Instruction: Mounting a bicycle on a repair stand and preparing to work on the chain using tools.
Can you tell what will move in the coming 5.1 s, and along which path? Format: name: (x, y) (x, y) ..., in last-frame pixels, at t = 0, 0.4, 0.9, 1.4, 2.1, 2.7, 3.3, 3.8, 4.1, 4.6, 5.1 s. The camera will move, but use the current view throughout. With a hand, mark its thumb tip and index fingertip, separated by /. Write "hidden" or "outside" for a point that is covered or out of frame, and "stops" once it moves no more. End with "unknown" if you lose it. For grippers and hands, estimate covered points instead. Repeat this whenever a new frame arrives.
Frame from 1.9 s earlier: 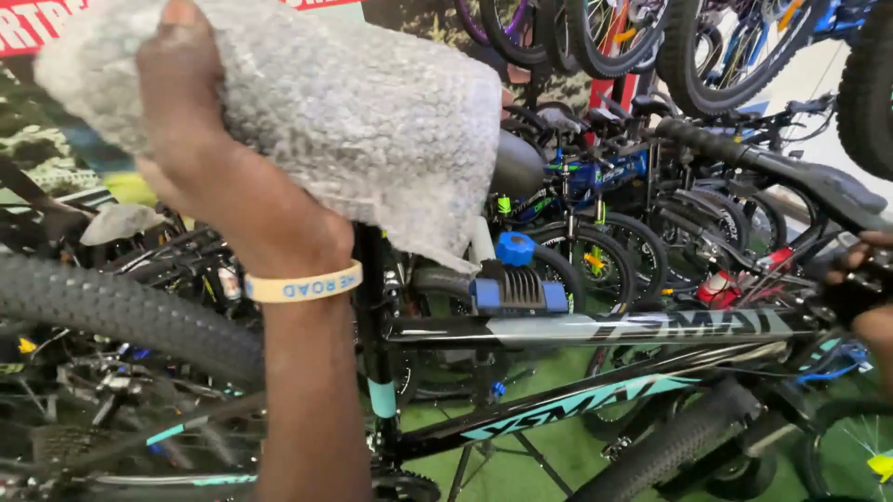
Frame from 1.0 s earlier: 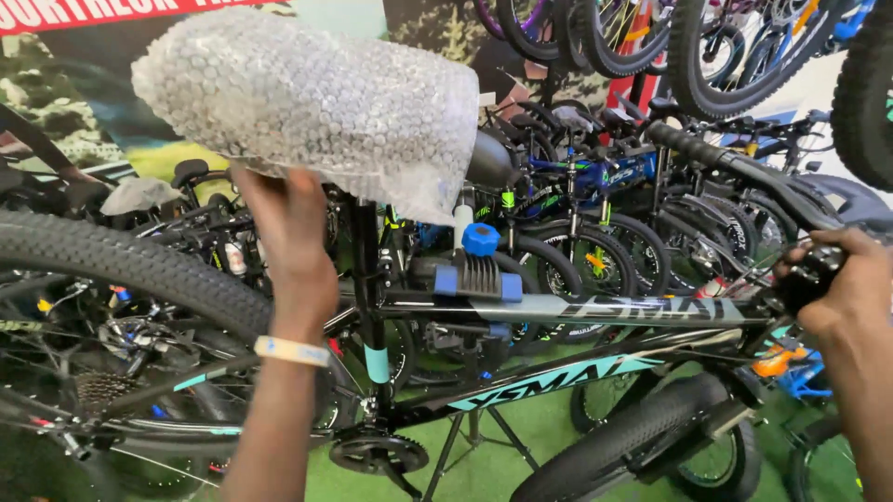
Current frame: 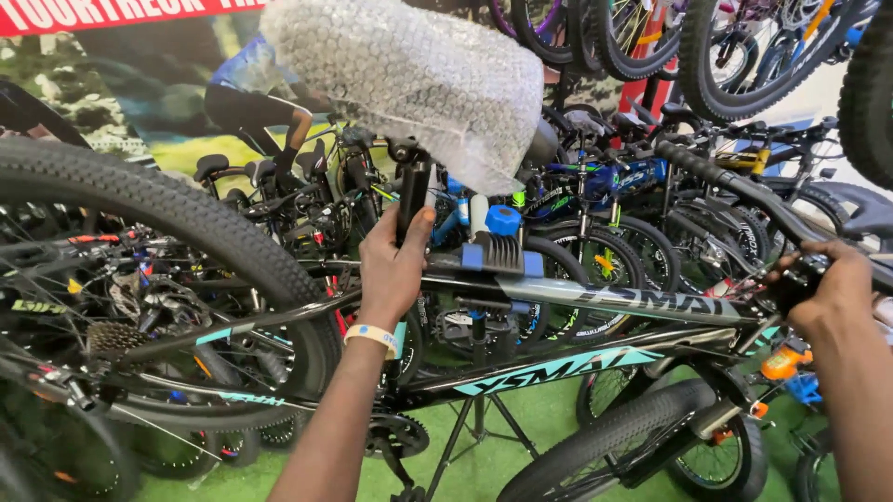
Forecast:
black and teal mountain bike: (399, 335) (412, 345) (423, 338) (422, 338) (422, 340) (432, 344) (430, 342) (431, 339) (428, 340) stops
blue clamp knob: (502, 220) (502, 220) (502, 220) (516, 220) (512, 215) (514, 213) (525, 217) (524, 229) stops
left hand: (430, 210)/(432, 217) (452, 218)/(448, 228) (442, 223)/(437, 247) (440, 226)/(441, 245) (442, 220)/(435, 245) (435, 253)/(401, 245) (527, 243)/(471, 275) (513, 255)/(480, 275) (513, 253)/(479, 280) (468, 272)/(446, 292) (426, 283)/(462, 261)
right hand: (804, 249)/(810, 249) (804, 229)/(804, 237) (721, 233)/(789, 239) (519, 227)/(522, 188) (482, 215)/(530, 222) (497, 223)/(498, 203) (508, 221)/(523, 209) (507, 220)/(545, 223) (519, 236)/(505, 212) (587, 289)/(607, 284) (580, 311)/(613, 308)

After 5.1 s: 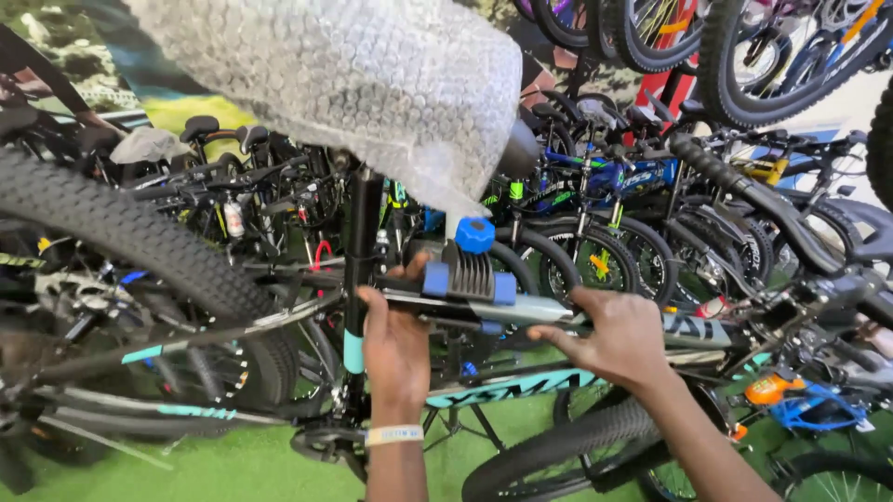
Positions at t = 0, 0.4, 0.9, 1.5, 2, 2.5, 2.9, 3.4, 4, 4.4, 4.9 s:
black and teal mountain bike: (354, 351) (352, 346) (319, 337) (323, 338) (352, 343) (361, 353) (360, 358) (363, 358) stops
left hand: (355, 291)/(402, 268) (363, 285)/(400, 276) (331, 282)/(361, 273) (363, 274)/(379, 266) (401, 281)/(393, 274) (462, 264)/(411, 270) (416, 277)/(398, 300) (419, 279)/(399, 299) (419, 281)/(403, 298) (425, 278)/(415, 299) (422, 282)/(408, 305)
right hand: (535, 331)/(575, 329) (538, 329)/(569, 317) (503, 329)/(551, 320) (520, 329)/(547, 314) (535, 334)/(576, 320) (535, 319)/(575, 308) (512, 258)/(481, 216) (483, 236)/(480, 215) (461, 216)/(513, 239) (459, 225)/(506, 233) (459, 221)/(511, 238)

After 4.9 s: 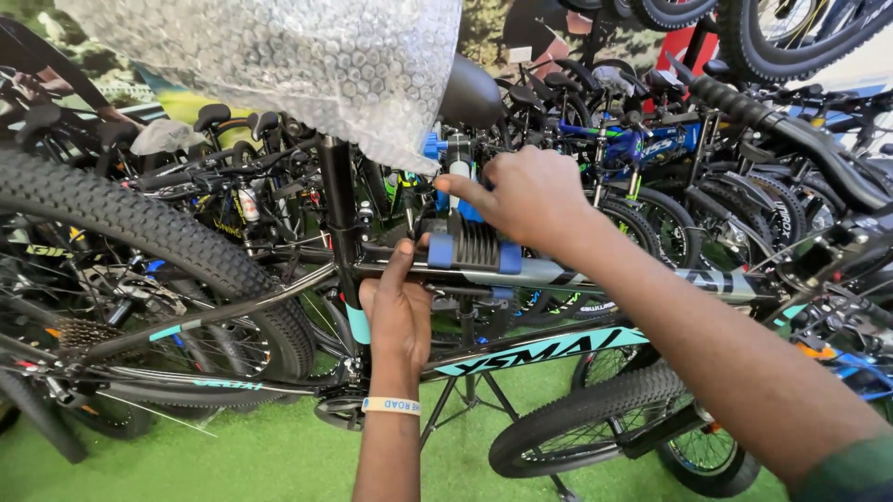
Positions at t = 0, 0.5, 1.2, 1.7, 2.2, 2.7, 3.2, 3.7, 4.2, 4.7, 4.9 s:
left hand: (410, 249)/(398, 273) (409, 258)/(391, 280) (411, 246)/(399, 268) (411, 247)/(408, 264) (412, 255)/(404, 256) (420, 251)/(414, 247) (444, 252)/(416, 257) stops
right hand: (441, 184)/(500, 202) (446, 204)/(460, 178) (440, 209)/(496, 202) (432, 202)/(491, 199) (439, 222)/(465, 203) (433, 198)/(480, 199) (432, 187)/(469, 192) (449, 205)/(475, 199) (437, 208)/(455, 201) (448, 234)/(460, 213) (440, 204)/(452, 199)

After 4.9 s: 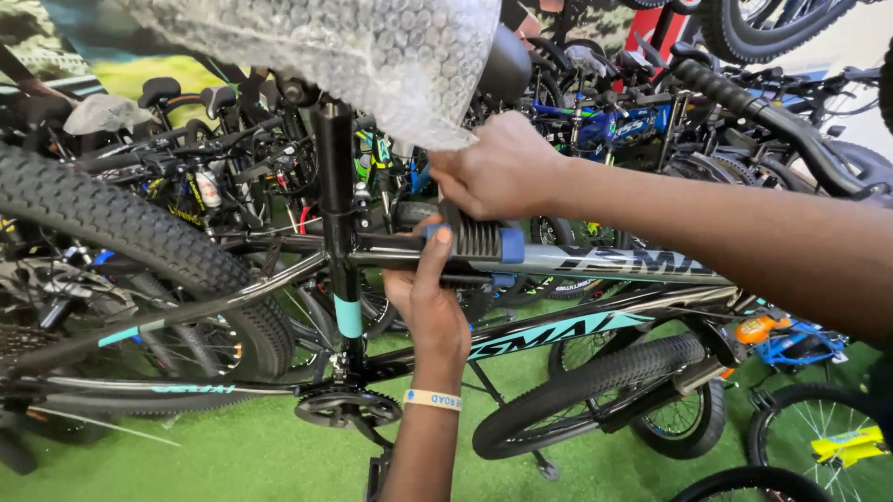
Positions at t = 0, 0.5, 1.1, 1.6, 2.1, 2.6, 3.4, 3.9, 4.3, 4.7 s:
blue clamp knob: (472, 188) (472, 189) (473, 186) (474, 184) (466, 173) (456, 167) (466, 167) (466, 179) stops
left hand: (451, 233)/(421, 240) (453, 234)/(424, 237) (450, 234)/(418, 236) (461, 229)/(428, 224) (457, 223)/(421, 223) (461, 219)/(421, 220) (453, 218)/(417, 214) outside outside outside
right hand: (439, 179)/(448, 174) (448, 210)/(460, 182) (434, 157)/(466, 174) (446, 192)/(441, 177) (437, 164)/(457, 169) (442, 158)/(457, 164) (446, 150)/(455, 151) (444, 255)/(483, 217) outside outside/(312, 501)

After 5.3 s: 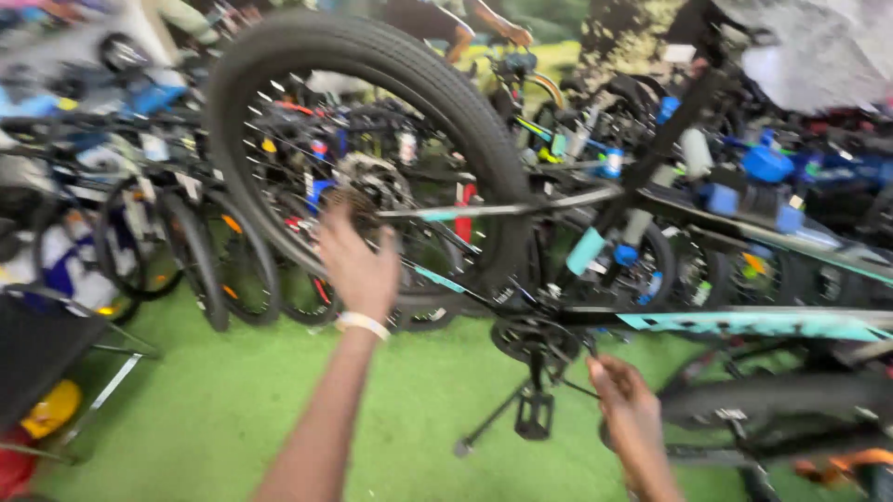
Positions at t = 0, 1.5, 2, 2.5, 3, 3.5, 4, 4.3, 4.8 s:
thin steel gear cable: hidden (500, 262) (527, 259) (545, 223) (593, 219) (519, 296) (560, 348) (573, 376) (658, 203)
left hand: (385, 230)/(345, 205) (456, 297)/(455, 298) (524, 271)/(534, 270) (541, 231)/(538, 224) (543, 245)/(548, 237) (503, 339)/(521, 335) (527, 334)/(535, 339) (540, 340)/(553, 337) (523, 260)/(542, 245)
right hand: (594, 368)/(595, 360) (534, 228)/(534, 228) (530, 248)/(533, 245) (545, 237)/(538, 218) (663, 174)/(680, 136) (651, 182)/(677, 164) (536, 274)/(526, 271) (557, 270)/(549, 270) (557, 242)/(549, 236)

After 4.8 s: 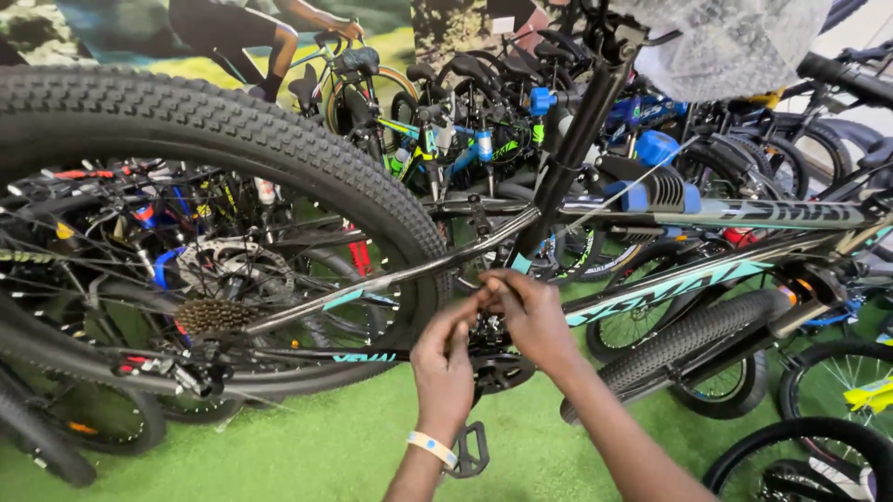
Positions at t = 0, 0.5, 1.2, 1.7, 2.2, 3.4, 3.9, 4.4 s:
thin steel gear cable: (579, 223) (600, 322) (561, 284) (540, 442) (537, 453) hidden hidden hidden
left hand: (463, 324)/(477, 301) (463, 344)/(475, 332) (465, 329)/(471, 331) (509, 385)/(519, 372) outside outside outside outside
right hand: (490, 289)/(478, 283) (607, 304)/(590, 306) (653, 347)/(637, 321) (537, 383)/(519, 370) (519, 410)/(503, 413) outside outside outside

